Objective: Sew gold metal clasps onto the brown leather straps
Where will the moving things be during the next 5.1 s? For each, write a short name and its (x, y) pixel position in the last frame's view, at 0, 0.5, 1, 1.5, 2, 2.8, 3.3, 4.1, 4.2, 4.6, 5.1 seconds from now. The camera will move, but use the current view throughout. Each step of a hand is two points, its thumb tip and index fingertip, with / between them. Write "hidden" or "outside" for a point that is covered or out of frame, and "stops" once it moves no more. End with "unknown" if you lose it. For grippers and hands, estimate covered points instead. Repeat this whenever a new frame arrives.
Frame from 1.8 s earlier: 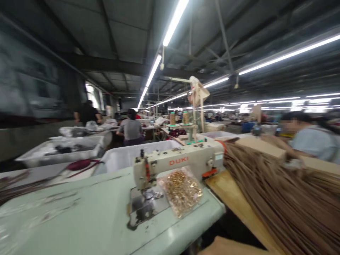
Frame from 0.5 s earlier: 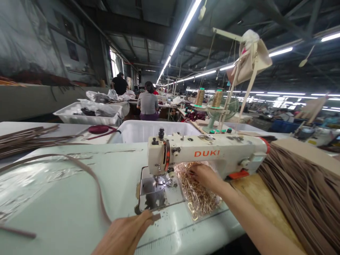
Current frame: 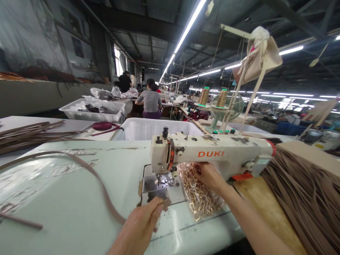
brown leather strap: (66, 155) (54, 154) (47, 157) (55, 158) (33, 156) (25, 157) (30, 156) (21, 162) (24, 161) (34, 160) (17, 166)
gold metal clasp: hidden hidden hidden hidden (165, 204) (151, 204) (152, 205) (155, 212) (155, 210) (158, 205) (157, 202)
small dark thread snips: hidden hidden hidden hidden (178, 206) (163, 211) (157, 217) (170, 207) (170, 207) (167, 209) (168, 206)
left hand: (162, 206)/(166, 215) (167, 212)/(171, 223) (183, 196)/(178, 209) (192, 181)/(192, 184) (166, 205)/(163, 213) (135, 222)/(149, 213) (137, 226)/(151, 210) (151, 214)/(152, 217) (152, 211)/(152, 214) (151, 209)/(158, 204) (150, 213)/(157, 202)
right hand: (198, 172)/(195, 171) (193, 177)/(188, 175) (199, 172)/(196, 168) (203, 173)/(198, 169) (167, 205)/(168, 218) (155, 207)/(152, 204) (157, 216)/(151, 209) (160, 209)/(156, 221) (160, 208)/(155, 219) (155, 212)/(155, 215) (159, 205)/(156, 201)

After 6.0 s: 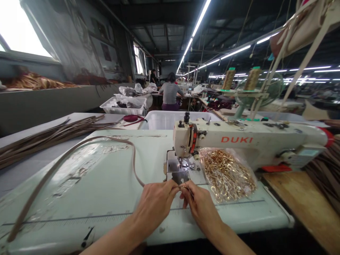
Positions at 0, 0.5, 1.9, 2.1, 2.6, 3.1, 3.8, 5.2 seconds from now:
brown leather strap: (84, 142) (86, 141) (105, 132) (106, 132) (118, 134) (122, 133) (124, 134) (113, 136)
gold metal clasp: (181, 186) (180, 183) (181, 175) (182, 176) (182, 175) (180, 174) (181, 173) (179, 170)
left hand: (176, 188)/(178, 192) (176, 184)/(179, 187) (178, 168)/(179, 167) (177, 172)/(180, 173) (177, 168)/(182, 167) (178, 165)/(182, 166) (178, 166)/(182, 166) (178, 160)/(184, 159)
right hand: (183, 189)/(182, 195) (182, 186)/(183, 192) (185, 172)/(179, 173) (183, 172)/(180, 174) (186, 171)/(182, 170) (188, 171)/(182, 168) (192, 170)/(187, 170) (187, 165)/(184, 163)

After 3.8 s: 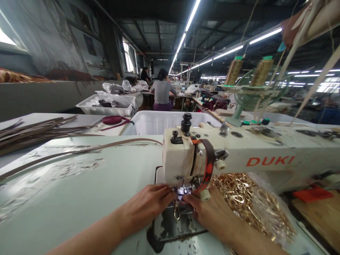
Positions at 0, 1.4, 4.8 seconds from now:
brown leather strap: (74, 152) (47, 159) (66, 156)
gold metal clasp: (177, 211) (174, 205) (187, 192)
left hand: (172, 202)/(178, 198) (172, 187)/(180, 184) (171, 197)/(177, 195)
right hand: (194, 202)/(185, 201) (185, 194)/(181, 189) (185, 199)/(185, 185)

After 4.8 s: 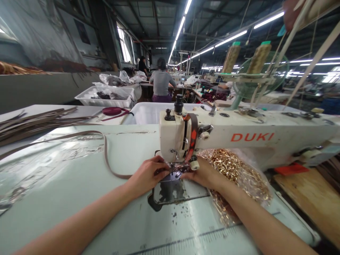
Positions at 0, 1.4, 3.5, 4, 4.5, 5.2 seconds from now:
brown leather strap: (74, 135) outside hidden hidden (180, 205) (181, 229)
left hand: (168, 172)/(173, 171) (176, 221)/(175, 182) unknown
right hand: (180, 174)/(180, 164) (185, 179)/(188, 173) unknown

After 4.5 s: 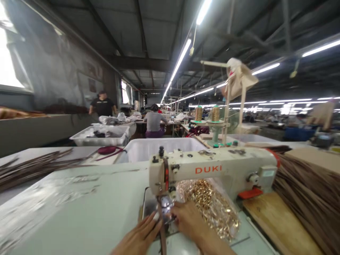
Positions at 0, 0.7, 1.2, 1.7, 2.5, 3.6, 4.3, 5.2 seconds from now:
brown leather strap: (163, 241) outside outside outside outside outside outside (159, 224)
right hand: (172, 220)/(169, 220) (171, 218)/(169, 219) (170, 218)/(169, 219) (170, 218)/(169, 220) (170, 217)/(169, 219) (168, 225)/(163, 226) stops

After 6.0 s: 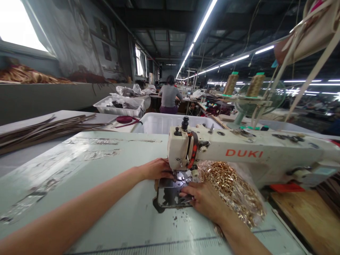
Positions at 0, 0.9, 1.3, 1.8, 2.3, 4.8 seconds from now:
brown leather strap: (175, 175) (157, 151) (152, 152) (150, 150) (146, 159) hidden
left hand: (175, 179)/(181, 172) (171, 179)/(173, 179) (166, 185)/(173, 180) (162, 183)/(170, 184) (169, 232)/(177, 185) unknown

